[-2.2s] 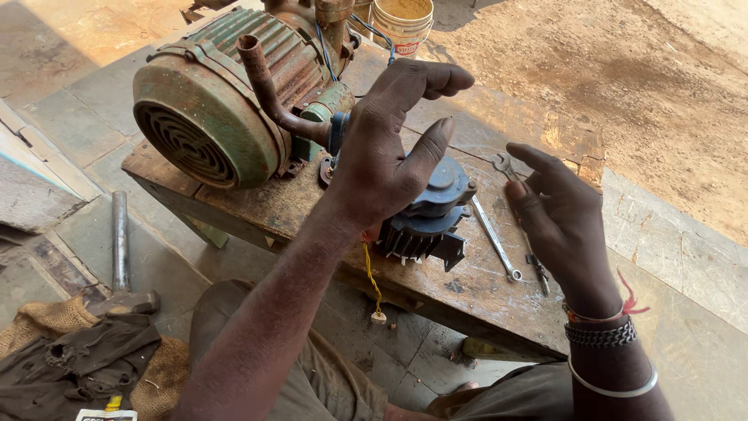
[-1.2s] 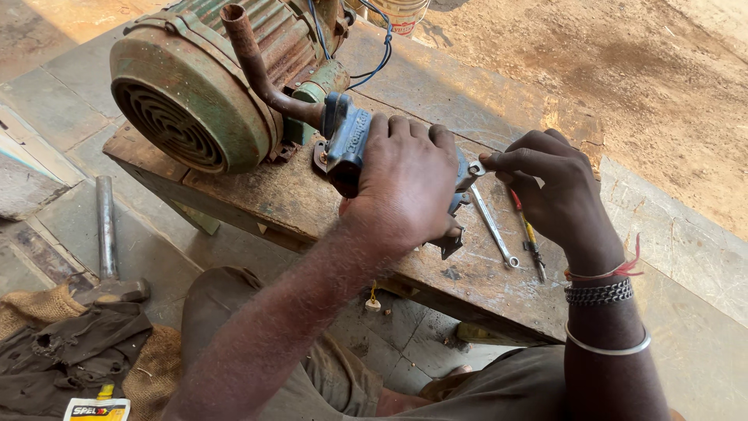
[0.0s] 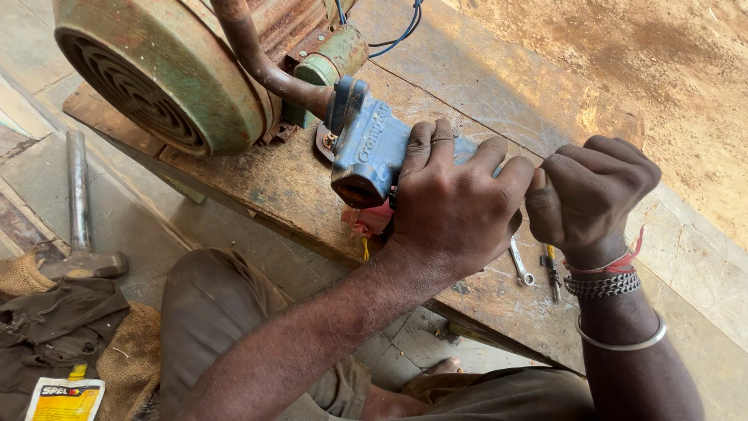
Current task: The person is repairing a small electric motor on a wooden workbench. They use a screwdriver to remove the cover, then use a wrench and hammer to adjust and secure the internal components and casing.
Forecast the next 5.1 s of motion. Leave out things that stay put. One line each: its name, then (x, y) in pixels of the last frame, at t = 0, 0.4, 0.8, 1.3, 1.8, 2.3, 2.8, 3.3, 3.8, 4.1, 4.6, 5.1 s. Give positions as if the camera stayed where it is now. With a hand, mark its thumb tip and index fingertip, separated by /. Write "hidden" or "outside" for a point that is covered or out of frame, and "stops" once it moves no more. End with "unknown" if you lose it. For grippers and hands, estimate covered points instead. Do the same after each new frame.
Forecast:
small blue pump motor with pink cover and bent pipe: (388, 158) (387, 154) (386, 157) (391, 163) (391, 172) (391, 170) (389, 172) (404, 187) (421, 198) (429, 193) (464, 217) (549, 225)
small open-ended wrench: hidden hidden hidden (539, 187) (561, 253) (554, 243) (546, 235) (591, 221) (538, 219) (515, 221) (515, 248) (514, 281)
long silver ring spanner: (518, 257) (518, 257) (518, 257) (518, 257) (518, 257) (518, 257) (518, 257) (518, 257) (518, 257) (534, 246) (668, 302) (662, 319)
red-handled screwdriver: (550, 260) (550, 260) (550, 260) (550, 260) (550, 260) (550, 260) (550, 260) (550, 260) (550, 260) (514, 209) (608, 220) (629, 232)
left hand: (514, 189)/(511, 168) (511, 197)/(503, 175) (510, 199)/(504, 173) (508, 203)/(507, 178) (512, 199)/(506, 171) (517, 203)/(515, 165) (527, 220)/(528, 191) (501, 226)/(545, 182) (336, 180)/(311, 130) (367, 134)/(338, 81) (444, 160)/(375, 83) (633, 186)/(621, 138)
right hand: (533, 162)/(570, 197) (532, 163)/(562, 187) (526, 162)/(557, 183) (548, 166)/(551, 183) (570, 263)/(548, 241) (558, 250)/(547, 229) (547, 240)/(546, 220) (574, 226)/(584, 213) (529, 224)/(546, 212) (508, 233)/(530, 207) (571, 221)/(568, 212) (583, 213)/(561, 209)

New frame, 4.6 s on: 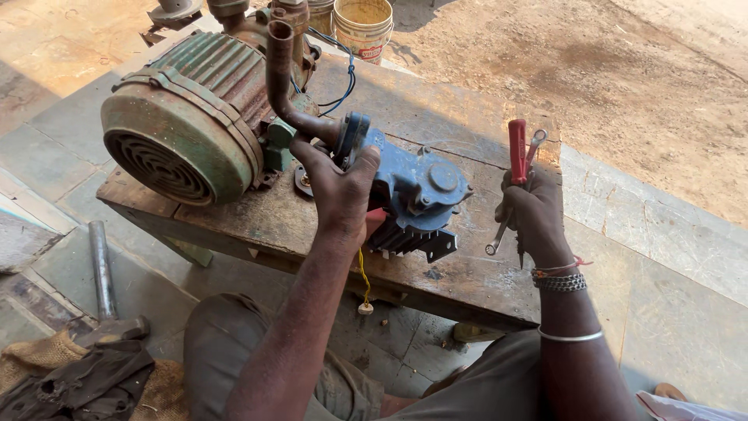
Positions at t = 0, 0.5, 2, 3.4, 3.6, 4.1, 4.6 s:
small blue pump motor with pink cover and bent pipe: (397, 189) (465, 185) (428, 171) (423, 173) stops
small open-ended wrench: (473, 226) (474, 248) (499, 265) (489, 256) stops
long silver ring spanner: (517, 193) (521, 206) hidden (524, 181) (520, 179) stops
red-handled screwdriver: (518, 175) (548, 176) (491, 219) (509, 196) (504, 194) (496, 198) (491, 188)
left hand: (372, 154)/(316, 117) (491, 135)/(465, 106) (328, 156)/(319, 169) (332, 177)/(324, 168) (316, 180)/(305, 175) (319, 177)/(310, 173) (324, 179)/(318, 177)
right hand: (499, 187)/(497, 183) (506, 179)/(492, 182) (520, 186)/(520, 174) (487, 178)/(486, 167) stops

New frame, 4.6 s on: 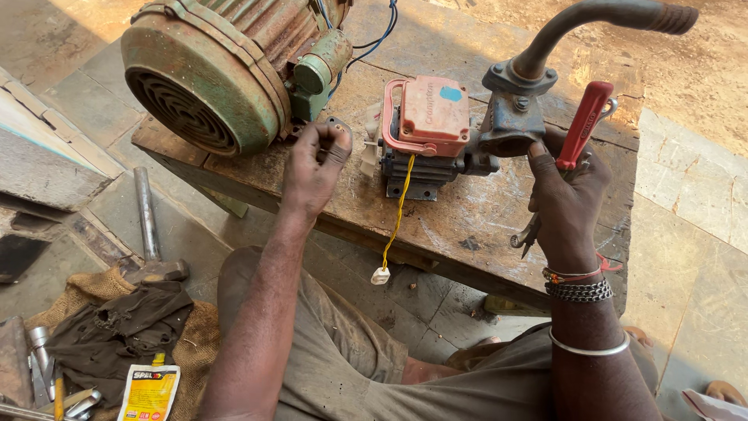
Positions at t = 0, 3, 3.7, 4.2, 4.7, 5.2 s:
small blue pump motor with pink cover and bent pipe: (456, 134) hidden hidden (470, 132) (499, 141) (497, 147)
small hammer with steel pipe handle: hidden hidden hidden hidden (319, 222) (361, 211)
left hand: (349, 139)/(343, 137) outside outside (84, 391)/(10, 411) (334, 218)/(262, 172) (363, 199)/(295, 165)

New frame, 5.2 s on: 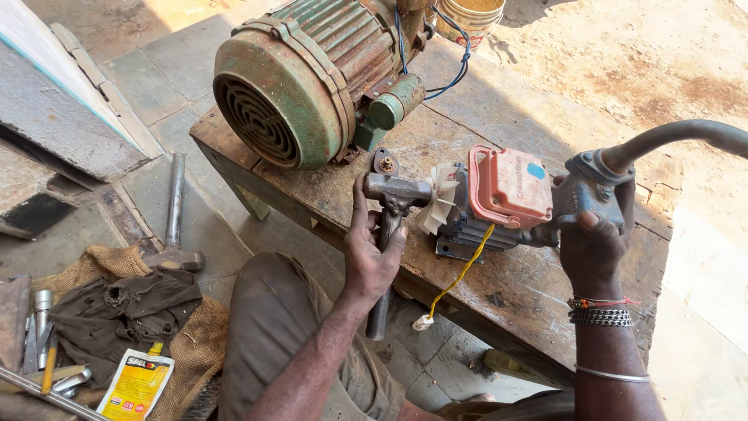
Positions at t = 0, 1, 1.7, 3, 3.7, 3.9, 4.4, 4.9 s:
small blue pump motor with pink cover and bent pipe: (528, 205) (531, 206) (532, 208) (529, 222) (554, 228) (554, 228) (529, 214) (507, 213)
small hammer with steel pipe handle: (389, 234) (361, 245) (358, 178) (350, 184) (327, 241) (478, 282) (631, 320) (584, 312)
left hand: (391, 223)/(336, 179) (373, 245)/(347, 193) (438, 219)/(441, 173) (397, 194)/(400, 168) (343, 248)/(317, 229) (465, 292)/(442, 252) (536, 210)/(502, 157) (497, 198)/(478, 152)
right hand: (588, 216)/(606, 160) (584, 215)/(611, 159) (581, 217)/(621, 165) (575, 229)/(596, 180) (726, 271)/(696, 250) (528, 351)/(510, 286) (647, 281)/(627, 287) (595, 275)/(578, 278)

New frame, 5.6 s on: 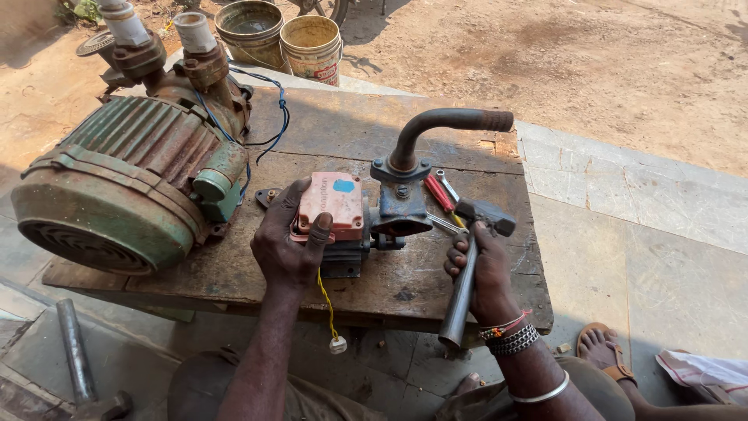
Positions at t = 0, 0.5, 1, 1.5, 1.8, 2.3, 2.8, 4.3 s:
small blue pump motor with pink cover and bent pipe: (356, 220) (351, 218) (351, 221) (345, 217) (346, 218) (349, 220) (364, 210) (367, 208)
small hammer with steel pipe handle: (470, 263) (445, 279) (433, 304) (428, 242) (417, 245) (434, 182) hidden (469, 223)
left hand: (330, 213)/(303, 182) (323, 213)/(296, 181) (316, 214)/(292, 182) (306, 213)/(288, 183) (304, 214)/(287, 183) (312, 220)/(290, 188) (302, 263)/(275, 207) (270, 224)/(280, 204)
right hand: (480, 223)/(471, 235) (446, 240)/(444, 255) (432, 263)/(431, 269) (419, 206)/(416, 222) (412, 212)/(408, 223) (436, 197)/(436, 164) (439, 190)/(417, 139) (426, 188)/(400, 169)

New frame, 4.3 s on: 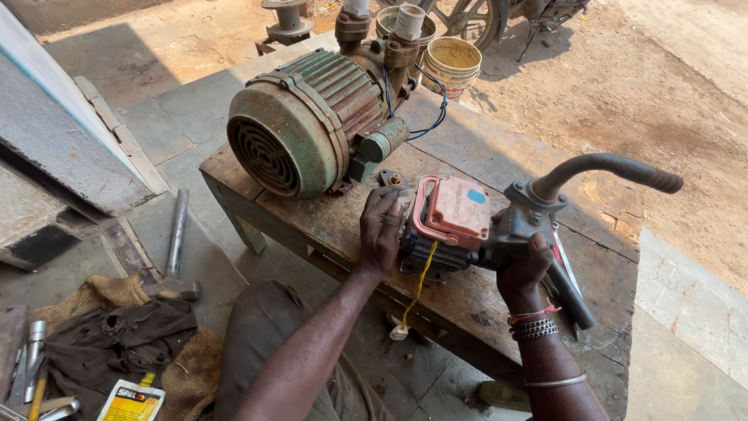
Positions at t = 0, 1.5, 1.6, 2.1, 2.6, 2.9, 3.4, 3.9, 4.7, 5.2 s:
left hand: (396, 201)/(405, 189) (397, 188)/(397, 198) (396, 185)/(395, 196) (405, 193)/(396, 179) (402, 187)/(402, 192) (405, 185)/(401, 196) (395, 249)/(395, 200) (403, 184)/(391, 203) (404, 179)/(393, 189) (389, 248)/(388, 191)
right hand: (539, 237)/(514, 209) (533, 239)/(517, 208) (533, 238)/(516, 209) (532, 241)/(512, 210) (534, 241)/(519, 210) (533, 240)/(517, 209) (533, 242)/(504, 216) (531, 243)/(505, 217) (526, 245)/(498, 221) (527, 251)/(504, 220)

